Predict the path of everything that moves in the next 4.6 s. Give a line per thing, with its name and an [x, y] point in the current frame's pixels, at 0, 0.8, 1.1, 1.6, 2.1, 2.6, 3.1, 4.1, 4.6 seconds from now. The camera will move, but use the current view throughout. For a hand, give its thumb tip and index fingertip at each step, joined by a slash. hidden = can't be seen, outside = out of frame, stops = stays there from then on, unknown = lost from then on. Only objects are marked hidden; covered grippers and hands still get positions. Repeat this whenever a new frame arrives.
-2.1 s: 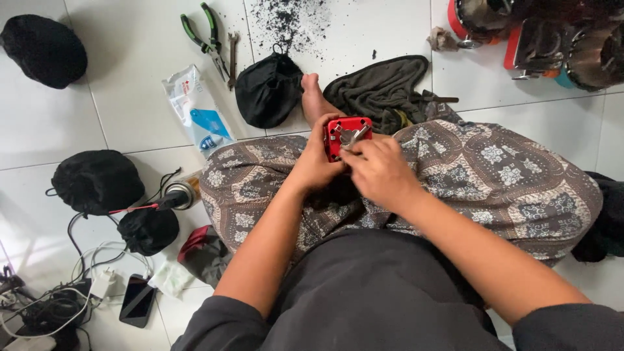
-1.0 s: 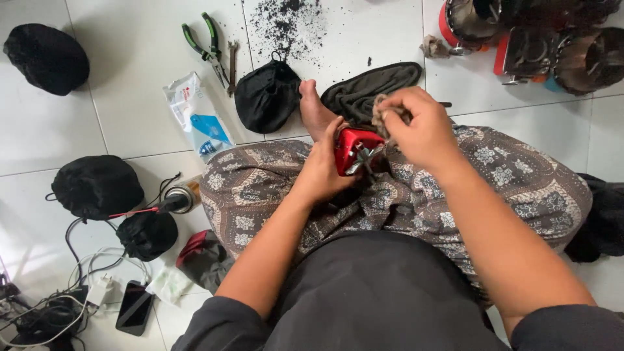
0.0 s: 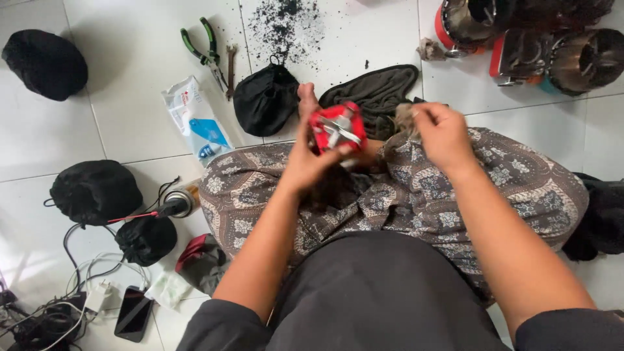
red square camping stove with orange knob: [337, 132] [346, 153] [356, 161] [341, 141] [323, 136] [321, 139] [321, 137] [344, 145] [300, 120]
stained brown wiping rag: [407, 119] [348, 140] [357, 134] [392, 130] [404, 89] stops
left hand: [353, 145]/[320, 100] [339, 143]/[346, 149] [351, 149]/[347, 134] [321, 129]/[341, 138] [292, 118]/[334, 119] [281, 117]/[322, 106] [274, 116]/[308, 96] [292, 114]/[333, 114] [254, 120]/[305, 112]
right hand: [411, 111]/[407, 108] [359, 149]/[355, 138] [372, 137]/[370, 129] [395, 126]/[392, 116] [335, 157]/[343, 107] [357, 139]/[356, 115] [359, 147]/[359, 115] [344, 186]/[356, 100] [406, 89]/[398, 67]

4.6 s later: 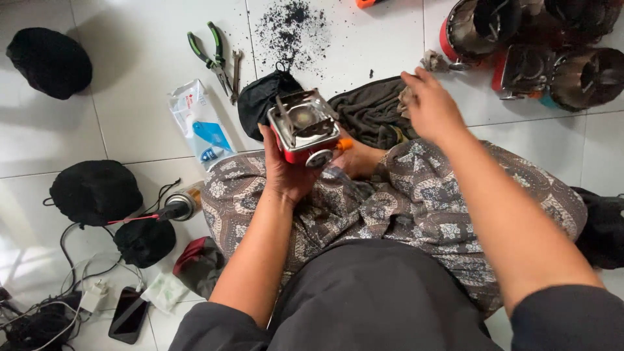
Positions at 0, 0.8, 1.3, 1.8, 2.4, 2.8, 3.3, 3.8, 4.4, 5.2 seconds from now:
red square camping stove with orange knob: [305, 127] [288, 123] [281, 126] [293, 128] [305, 131] [281, 142] [324, 148] [343, 169] [346, 180] [341, 183]
stained brown wiping rag: [406, 100] [313, 137] [297, 147] [360, 119] [337, 152] [390, 127] [369, 148] [360, 152] [353, 148] [359, 166]
left hand: [260, 126]/[310, 119] [255, 113]/[298, 103] [252, 124]/[288, 113] [254, 122]/[302, 113] [270, 121]/[308, 114] [245, 145]/[303, 129] [287, 136]/[348, 137] [347, 177]/[349, 143] [337, 170]/[355, 144] [333, 171]/[331, 163]
right hand: [411, 99]/[403, 77] [323, 145]/[317, 135] [302, 153]/[302, 149] [372, 122]/[375, 104] [338, 156]/[335, 147] [387, 119]/[387, 113] [353, 146]/[362, 134] [344, 156]/[346, 149] [352, 148]/[339, 149] [354, 158]/[353, 151]

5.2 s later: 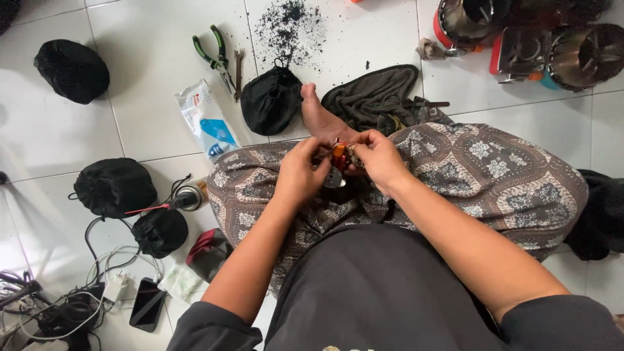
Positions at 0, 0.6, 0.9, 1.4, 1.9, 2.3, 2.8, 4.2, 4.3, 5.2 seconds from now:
red square camping stove with orange knob: [337, 171] [332, 170] [330, 170] [330, 171] [331, 172] [330, 170] [333, 173] [341, 162] [341, 162] [344, 154]
stained brown wiping rag: [355, 154] [349, 154] [349, 155] [340, 156] [346, 154] [346, 151] [349, 148] [369, 152] [373, 148] [374, 125]
left hand: [329, 159]/[328, 151] [327, 172]/[328, 153] [323, 168]/[324, 161] [319, 155]/[314, 147] [322, 158]/[315, 156] [324, 158]/[323, 149] [327, 148]/[321, 143] [345, 182]/[340, 129] [348, 186]/[346, 136] [344, 183]/[328, 132]
right hand: [351, 147]/[351, 140] [344, 155]/[341, 148] [346, 161]/[339, 146] [340, 161]/[335, 155] [338, 157]/[339, 149] [336, 158]/[340, 145] [343, 149]/[343, 145] [369, 144]/[367, 146] [376, 137]/[376, 132] [379, 131]/[373, 124]

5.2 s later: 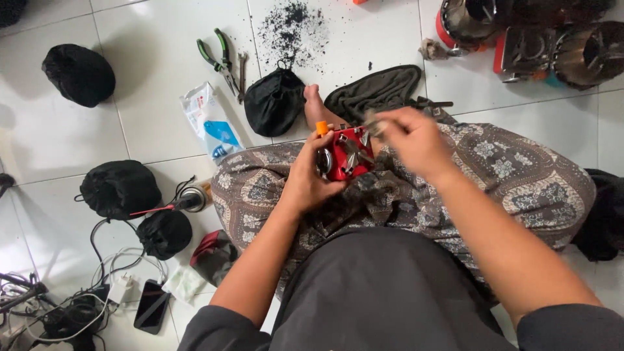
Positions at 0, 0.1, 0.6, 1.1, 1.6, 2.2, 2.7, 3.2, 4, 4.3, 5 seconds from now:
red square camping stove with orange knob: [346, 153] [343, 156] [343, 152] [339, 160] [341, 152] [331, 152] [334, 153] [337, 155] [320, 144] [335, 144] [577, 78]
stained brown wiping rag: [376, 125] [358, 132] [363, 139] [373, 131] [383, 122] [337, 165] [341, 169] [342, 171] [385, 127] [391, 82] [391, 82]
left hand: [346, 182]/[331, 132] [348, 183]/[334, 133] [348, 177]/[330, 126] [349, 180]/[341, 134] [348, 170]/[322, 120] [332, 141]/[318, 122] [334, 141]/[317, 124] [340, 147]/[325, 130] [288, 123]/[309, 127] [317, 117]/[325, 127] [228, 120]/[227, 109]
right hand: [382, 130]/[376, 123] [364, 136]/[361, 132] [373, 136]/[370, 130] [353, 165]/[360, 163] [388, 129]/[386, 123] [341, 176]/[342, 169] [345, 178]/[350, 175] [346, 180]/[349, 178] [387, 138]/[391, 124] [341, 201]/[347, 108] [584, 63]/outside

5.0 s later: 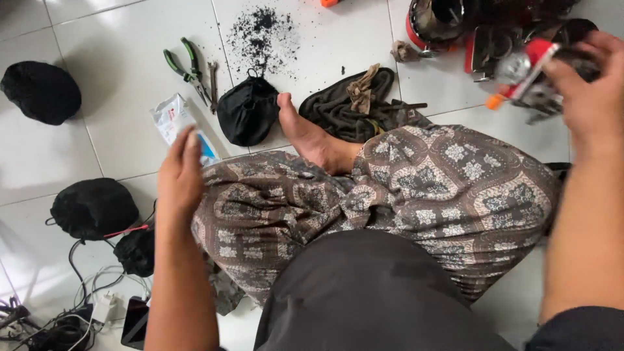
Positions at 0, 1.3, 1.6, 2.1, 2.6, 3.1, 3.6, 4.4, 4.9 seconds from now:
red square camping stove with orange knob: [541, 78] [546, 111] stops
stained brown wiping rag: [362, 91] [362, 91] [362, 91] [354, 95] [367, 43] stops
black drawstring pouch: [248, 111] [248, 111] [248, 111] [248, 111] [255, 105] [136, 46] [315, 108] hidden hidden
left hand: [194, 138]/[195, 125] [212, 151]/[196, 150] [212, 150]/[198, 149] [212, 151]/[200, 148] [262, 127]/[242, 113] [129, 59]/[124, 42] [302, 117]/[290, 114] [193, 115]/[196, 114] [212, 135]/[207, 125]
right hand: [547, 64]/[589, 38] [405, 74]/[393, 58] [419, 82]/[411, 78] [360, 99]/[355, 97] [380, 109]/[387, 78] [386, 123]/[383, 109] [323, 135]/[324, 90] unknown

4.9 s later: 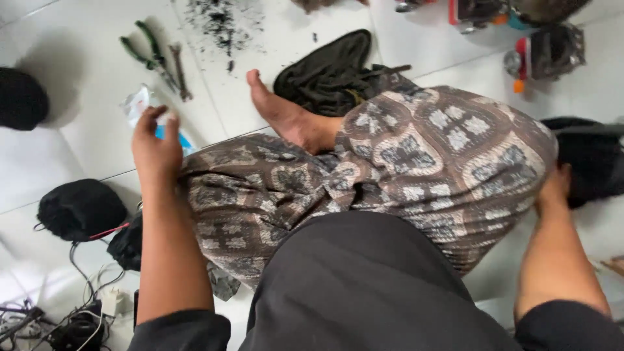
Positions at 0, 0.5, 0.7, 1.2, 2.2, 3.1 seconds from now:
thin dark metal tool: [397, 69] [397, 69] [397, 69] [383, 59] [384, 41] [384, 41]
left hand: [171, 122]/[166, 112] [174, 144]/[154, 135] [167, 142]/[145, 132] [158, 144]/[141, 135] [125, 237]/[105, 250] [64, 238]/[61, 246]
right hand: [535, 171]/[546, 157] [584, 67]/[577, 66] [482, 19]/[483, 8] [392, 75]/[397, 62] [403, 86]/[405, 54] [405, 88]/[408, 59]

